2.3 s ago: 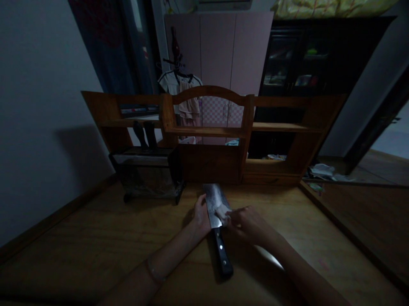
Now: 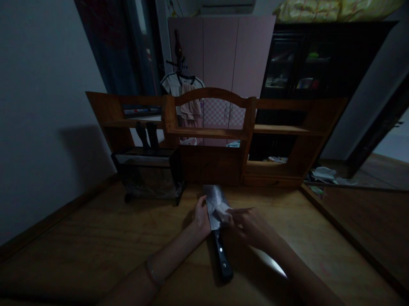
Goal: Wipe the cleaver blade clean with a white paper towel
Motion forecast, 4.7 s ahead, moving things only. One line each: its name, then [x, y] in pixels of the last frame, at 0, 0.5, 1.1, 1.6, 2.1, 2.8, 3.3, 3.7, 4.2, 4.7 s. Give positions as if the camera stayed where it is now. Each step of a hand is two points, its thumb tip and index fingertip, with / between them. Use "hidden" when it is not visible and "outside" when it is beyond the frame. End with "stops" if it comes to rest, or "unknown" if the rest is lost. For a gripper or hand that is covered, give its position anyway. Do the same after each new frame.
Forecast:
white paper towel: [222, 212] [220, 216] [210, 217] [214, 217] [214, 212] [212, 217] [227, 207] [212, 216] [230, 217] [211, 213]
right hand: [231, 222]/[230, 226] [229, 224]/[232, 232] [220, 229]/[213, 228] [226, 226]/[224, 232] [225, 223]/[219, 223] [223, 228]/[219, 232] [234, 213]/[236, 222] [222, 228]/[218, 232] [236, 223]/[245, 231] [222, 224]/[214, 222]

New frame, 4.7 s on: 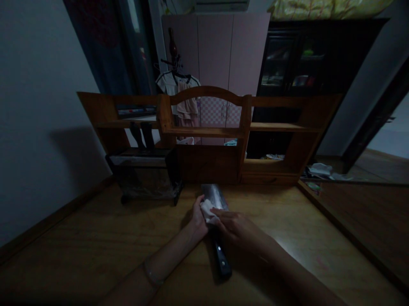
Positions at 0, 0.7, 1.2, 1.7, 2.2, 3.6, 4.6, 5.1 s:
white paper towel: [209, 212] [228, 215] [208, 214] [223, 215] [224, 202] [213, 197] [237, 185] [238, 182]
left hand: [207, 196]/[213, 200] [208, 195]/[219, 198] [207, 196]/[213, 201] [208, 195]/[219, 198] [207, 196]/[217, 199] [206, 195]/[216, 197] [211, 191]/[227, 194] [222, 200]/[221, 192]
right hand: [220, 222]/[212, 221] [234, 219]/[242, 227] [219, 226]/[212, 226] [230, 222]/[238, 229] [234, 211]/[228, 214] [224, 211]/[214, 206] [240, 196]/[236, 186] [241, 195]/[237, 185]

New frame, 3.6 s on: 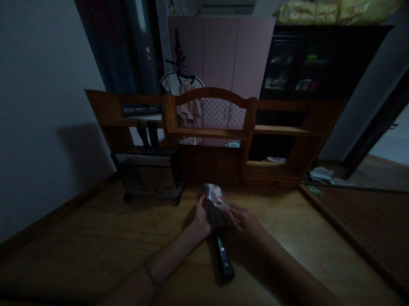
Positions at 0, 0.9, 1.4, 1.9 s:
steel cleaver with black handle: [218, 222] [224, 221] [224, 222] [226, 227]
white paper towel: [217, 198] [240, 186] [241, 183] [244, 183]
left hand: [209, 195]/[219, 197] [214, 191]/[230, 196] [225, 201]/[223, 193] [227, 204]/[223, 191]
right hand: [228, 212]/[217, 207] [242, 197]/[239, 188] [244, 197]/[240, 186] [245, 195]/[241, 187]

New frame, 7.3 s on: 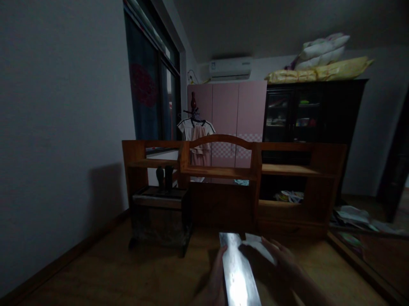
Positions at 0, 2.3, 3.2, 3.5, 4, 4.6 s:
steel cleaver with black handle: [241, 289] [239, 298] stops
white paper towel: [257, 246] [258, 245] [264, 251] [265, 252] [267, 253] hidden

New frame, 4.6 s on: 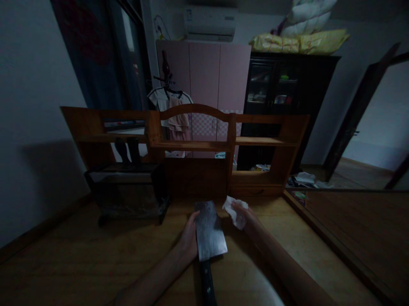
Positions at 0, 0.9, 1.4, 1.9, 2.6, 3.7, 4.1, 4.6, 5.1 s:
white paper towel: hidden [237, 211] [236, 211] [236, 212] [236, 215] [215, 220] [206, 222] [203, 229] [202, 228]

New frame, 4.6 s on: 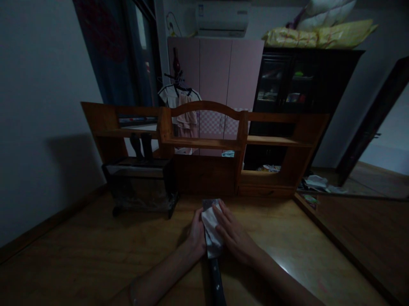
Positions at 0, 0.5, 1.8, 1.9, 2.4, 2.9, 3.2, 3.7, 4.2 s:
steel cleaver with black handle: [214, 247] [212, 247] [213, 247] [212, 247] [215, 248] [217, 248] [217, 249] [217, 248] [227, 257]
white paper towel: [212, 226] [211, 226] [211, 225] [211, 224] [212, 218] [215, 219] [215, 221] [216, 218] [223, 213]
left hand: [208, 208]/[218, 210] [204, 208]/[218, 209] [205, 209]/[216, 210] [205, 209]/[216, 210] [208, 208]/[221, 209] [209, 208]/[222, 210] [210, 208]/[223, 211] [211, 208]/[222, 210] [217, 212]/[232, 213]
right hand: [216, 231]/[214, 209] [213, 243]/[211, 217] [213, 235]/[211, 213] unknown

